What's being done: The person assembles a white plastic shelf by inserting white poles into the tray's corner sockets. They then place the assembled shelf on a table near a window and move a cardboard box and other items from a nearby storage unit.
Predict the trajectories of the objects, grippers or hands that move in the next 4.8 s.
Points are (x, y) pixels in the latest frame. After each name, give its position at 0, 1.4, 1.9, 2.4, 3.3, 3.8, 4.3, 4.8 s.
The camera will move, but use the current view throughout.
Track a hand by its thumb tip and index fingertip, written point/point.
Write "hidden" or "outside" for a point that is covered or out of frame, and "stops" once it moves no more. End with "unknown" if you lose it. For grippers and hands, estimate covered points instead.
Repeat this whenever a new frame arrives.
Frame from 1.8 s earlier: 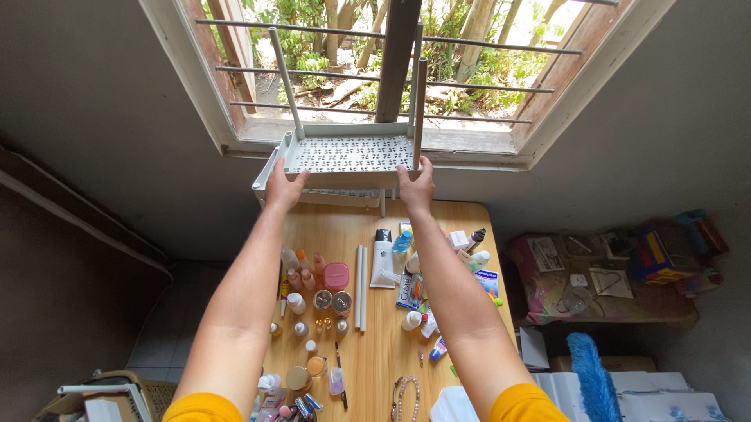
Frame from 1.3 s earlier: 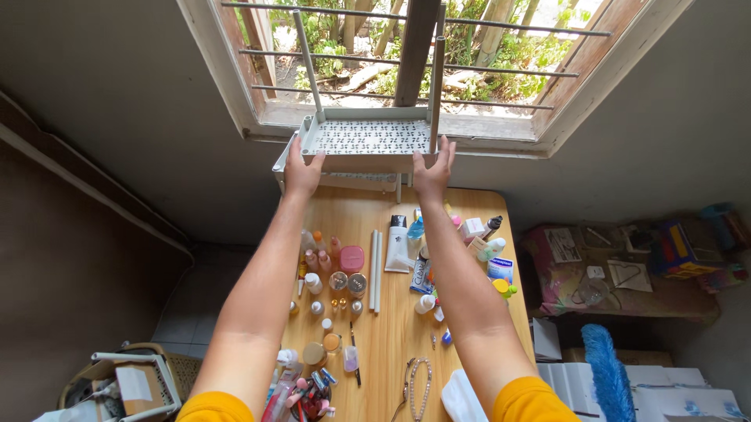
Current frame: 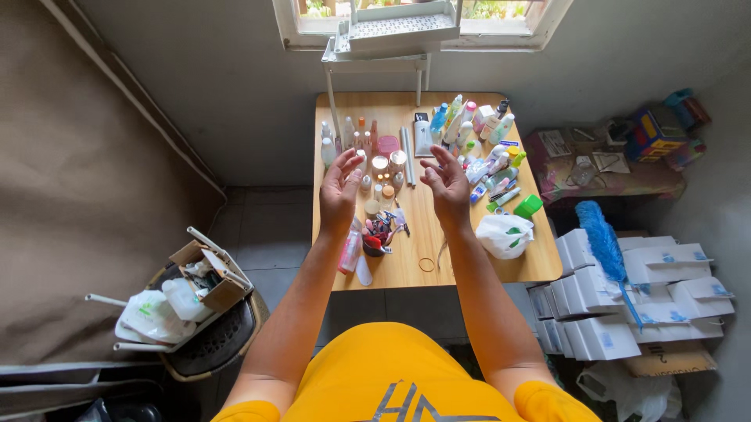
small open cardboard box: (209, 274) (209, 274) (209, 274) (209, 274) (221, 267) (228, 262) (216, 261) (229, 314)
left hand: (358, 173)/(354, 151) outside/(282, 414) outside outside (224, 342)/(226, 332) (220, 335)/(223, 326) (210, 318)/(211, 309) (219, 351)/(219, 340)
right hand: (430, 170)/(436, 148) (366, 398)/(357, 369) outside (211, 412)/(205, 394) (241, 279)/(248, 286) (257, 284)/(256, 284) (248, 287)/(245, 286) (266, 332)/(263, 330)

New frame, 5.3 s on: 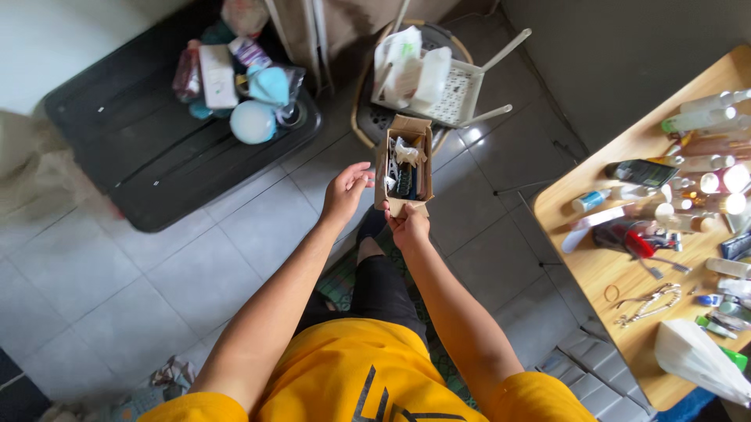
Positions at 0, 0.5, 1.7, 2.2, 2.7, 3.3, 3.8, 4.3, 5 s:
small open cardboard box: (405, 165) (273, 198) (126, 77) (126, 56) (92, 62) stops
left hand: (365, 178)/(369, 166) (210, 254)/(211, 238) (104, 106)/(121, 119) (95, 84)/(107, 85) (41, 84)/(55, 79) (40, 94)/(83, 69) (281, 208)/(310, 176) (398, 236)/(417, 216) (399, 72)/(410, 66)
right hand: (410, 203)/(405, 198) (304, 226)/(305, 225) (156, 46)/(155, 46) (164, 36)/(167, 24) (134, 59)/(152, 37) (163, 117)/(184, 85) (368, 257)/(384, 228) (450, 280)/(461, 258) (464, 138)/(469, 123)

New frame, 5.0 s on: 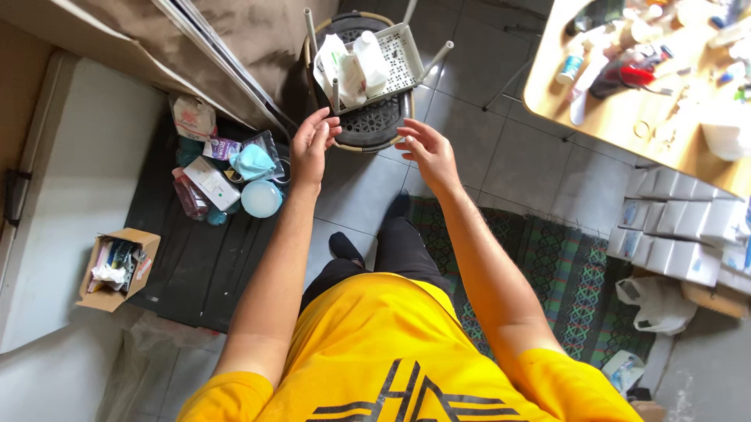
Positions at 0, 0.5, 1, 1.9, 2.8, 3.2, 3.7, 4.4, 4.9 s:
white plastic bottle: (371, 62) (371, 62) (391, 40) (429, 70) (439, 272) (487, 375) outside outside (273, 394)
white pouch with green print: (338, 69) (361, 50) (364, 58) (370, 25) (393, 227) (424, 315) (414, 382) outside (251, 390)
left hand: (324, 125)/(329, 112) (353, 56)/(343, 37) (353, 56)/(349, 59) (380, 36)/(363, 48) (404, 229)/(390, 236) (437, 313)/(424, 316) (422, 380)/(406, 388) outside (251, 397)/(251, 403)
right hand: (409, 137)/(406, 120) (399, 75)/(402, 63) (391, 70)/(403, 65) (435, 85)/(450, 75) (452, 235)/(469, 218) (484, 319)/(500, 304) (471, 376)/(485, 362) (330, 414)/(340, 392) (288, 358)/(287, 335)

